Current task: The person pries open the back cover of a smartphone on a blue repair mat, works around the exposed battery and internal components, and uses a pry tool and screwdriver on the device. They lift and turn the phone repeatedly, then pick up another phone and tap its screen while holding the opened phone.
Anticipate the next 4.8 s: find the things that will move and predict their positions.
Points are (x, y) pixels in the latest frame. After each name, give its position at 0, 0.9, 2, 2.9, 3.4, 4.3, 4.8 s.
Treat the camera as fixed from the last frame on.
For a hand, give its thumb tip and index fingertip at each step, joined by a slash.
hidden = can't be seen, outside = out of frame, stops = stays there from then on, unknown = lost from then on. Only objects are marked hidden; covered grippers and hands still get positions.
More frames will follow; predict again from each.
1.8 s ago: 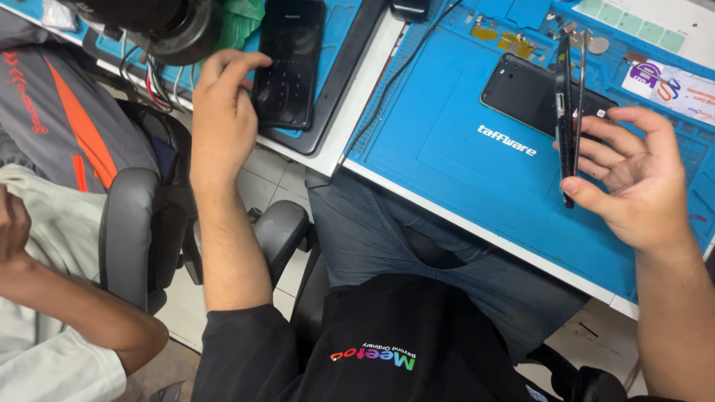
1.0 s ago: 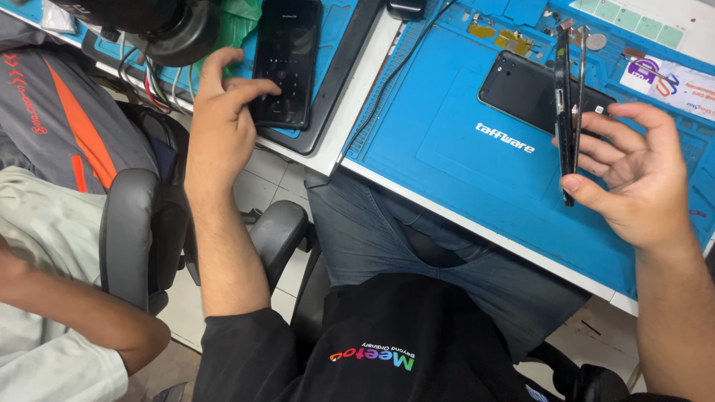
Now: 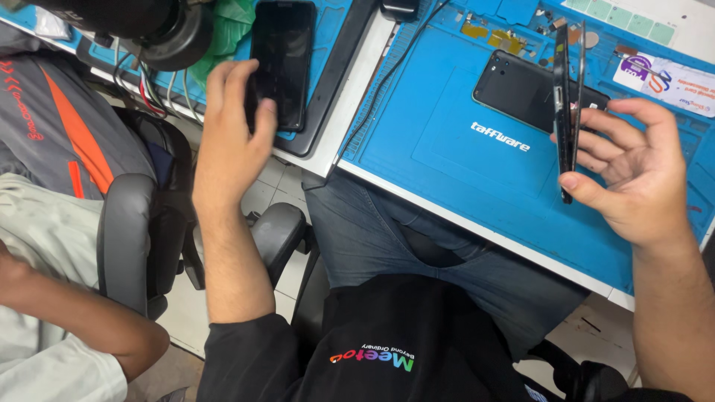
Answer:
left hand: (259, 108)/(259, 68) (247, 71)/(240, 36) (247, 95)/(256, 63) (248, 91)/(255, 51) (246, 95)/(259, 57) (260, 108)/(279, 73) (241, 100)/(254, 63)

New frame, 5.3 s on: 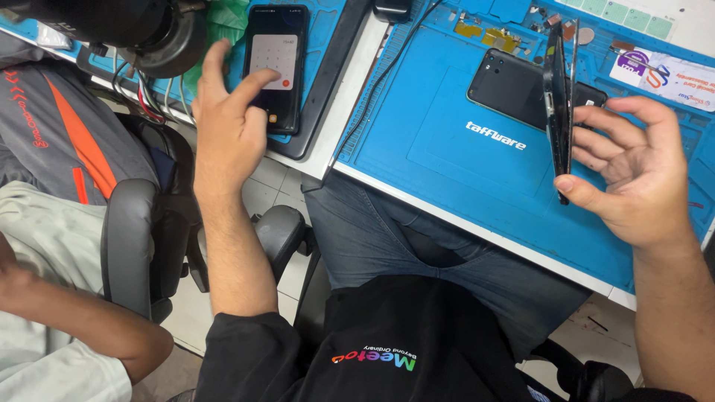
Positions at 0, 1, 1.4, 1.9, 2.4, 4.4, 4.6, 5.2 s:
opened smartphone with loose screen and exposed battery: (560, 111) (553, 110) (549, 109) (536, 110) (513, 118) outside outside outside
left hand: (253, 113)/(272, 77) (298, 109)/(263, 39) (292, 104)/(257, 28) (296, 81)/(251, 20) (392, 135)/(352, 42) outside outside outside
right hand: (559, 183)/(612, 107) (556, 186)/(612, 107) (553, 189)/(608, 111) (542, 192)/(595, 113) (517, 198)/(563, 119) (331, 243)/(310, 189) (240, 337)/(205, 287) outside

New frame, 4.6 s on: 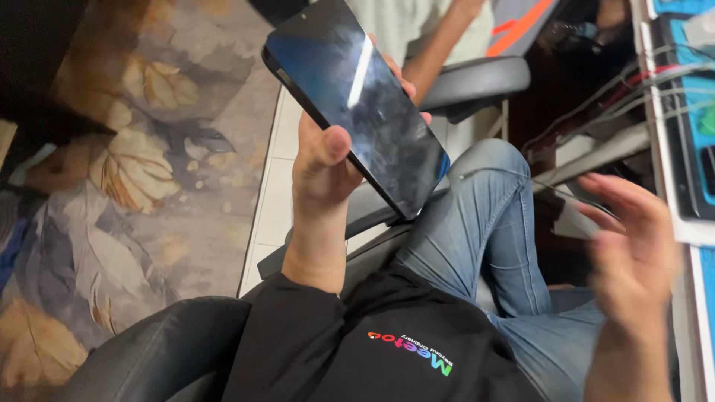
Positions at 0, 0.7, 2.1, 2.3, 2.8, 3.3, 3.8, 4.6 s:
opened smartphone with loose screen and exposed battery: (356, 108) (261, 78) (251, 88) (250, 87) (252, 85) (250, 81) (251, 79) (255, 77)
left hand: (339, 141)/(370, 49) (268, 79)/(255, 50) (232, 57)/(257, 73) (230, 53)/(260, 70) (231, 51)/(262, 70) (232, 55)/(258, 67) (233, 52)/(258, 64) (241, 52)/(263, 61)
right hand: (597, 228)/(617, 185) (304, 133)/(302, 70) (253, 85)/(271, 78) (249, 82)/(263, 74) (253, 76)/(257, 70) (256, 80)/(259, 66) (259, 80)/(258, 67) (262, 82)/(260, 64)

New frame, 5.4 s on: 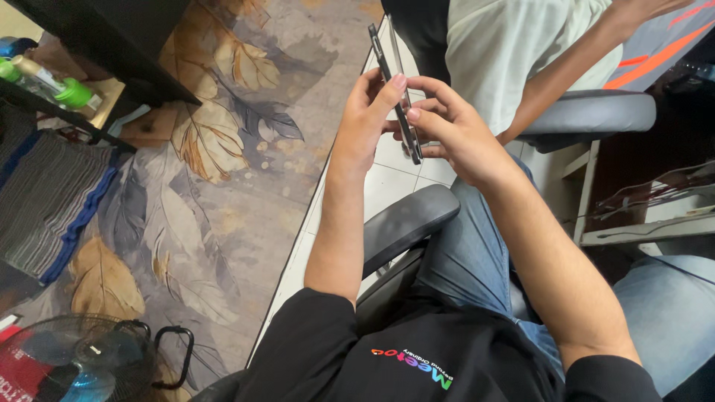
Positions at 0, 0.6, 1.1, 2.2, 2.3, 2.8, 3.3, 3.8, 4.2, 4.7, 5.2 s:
opened smartphone with loose screen and exposed battery: (395, 93) (400, 93) (394, 94) (378, 92) stops
left hand: (394, 80)/(395, 70) (400, 92)/(397, 56) (396, 89)/(393, 58) (375, 82)/(376, 58) (376, 83)/(377, 60) (379, 83)/(379, 60) (380, 83)/(380, 59) (384, 84)/(381, 63) (379, 84)/(374, 59) (377, 85)/(371, 59) (385, 84)/(376, 52)
right hand: (413, 112)/(405, 83) (418, 131)/(418, 83) (414, 132)/(411, 90) (402, 112)/(397, 81) (403, 113)/(398, 83) (400, 122)/(394, 90) (403, 121)/(397, 90) (398, 126)/(392, 93) (398, 123)/(393, 88) (399, 118)/(394, 86) (396, 128)/(390, 90)

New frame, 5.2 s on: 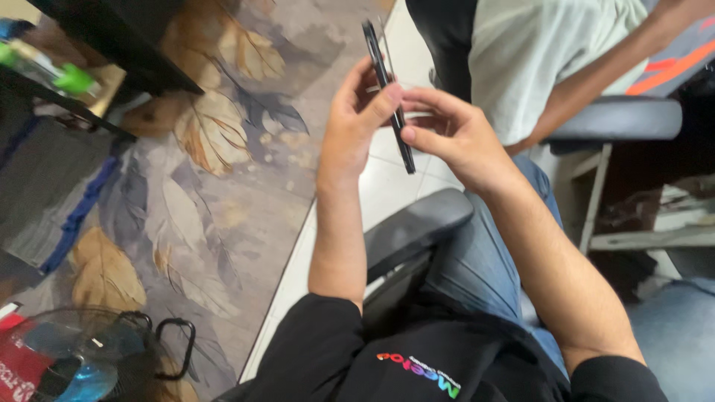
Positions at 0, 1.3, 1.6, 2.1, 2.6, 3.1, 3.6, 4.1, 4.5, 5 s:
opened smartphone with loose screen and exposed battery: (389, 97) outside outside outside outside outside outside outside outside outside
left hand: (395, 85)/(386, 50) outside outside outside outside outside outside outside outside outside
right hand: (406, 132)/(400, 92) (684, 285)/outside outside outside outside outside outside outside outside outside

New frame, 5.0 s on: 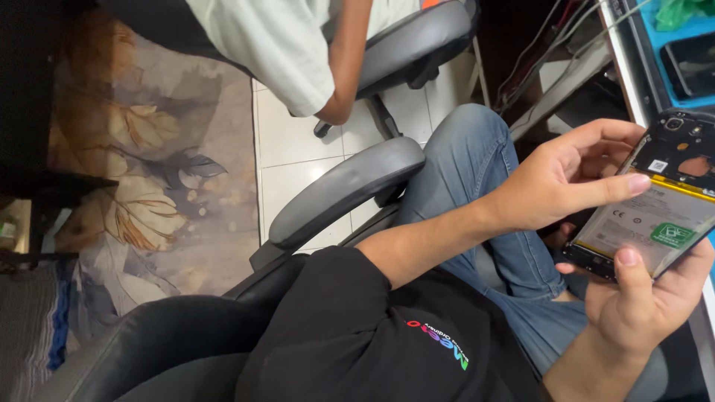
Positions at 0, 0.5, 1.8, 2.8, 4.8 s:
opened smartphone with loose screen and exposed battery: (648, 199) (657, 214) (714, 224) outside outside
left hand: (635, 186)/(638, 154) (631, 196)/(675, 150) (670, 237)/outside outside outside
right hand: (627, 251)/(669, 217) (639, 266)/(649, 216) (621, 300)/outside outside outside

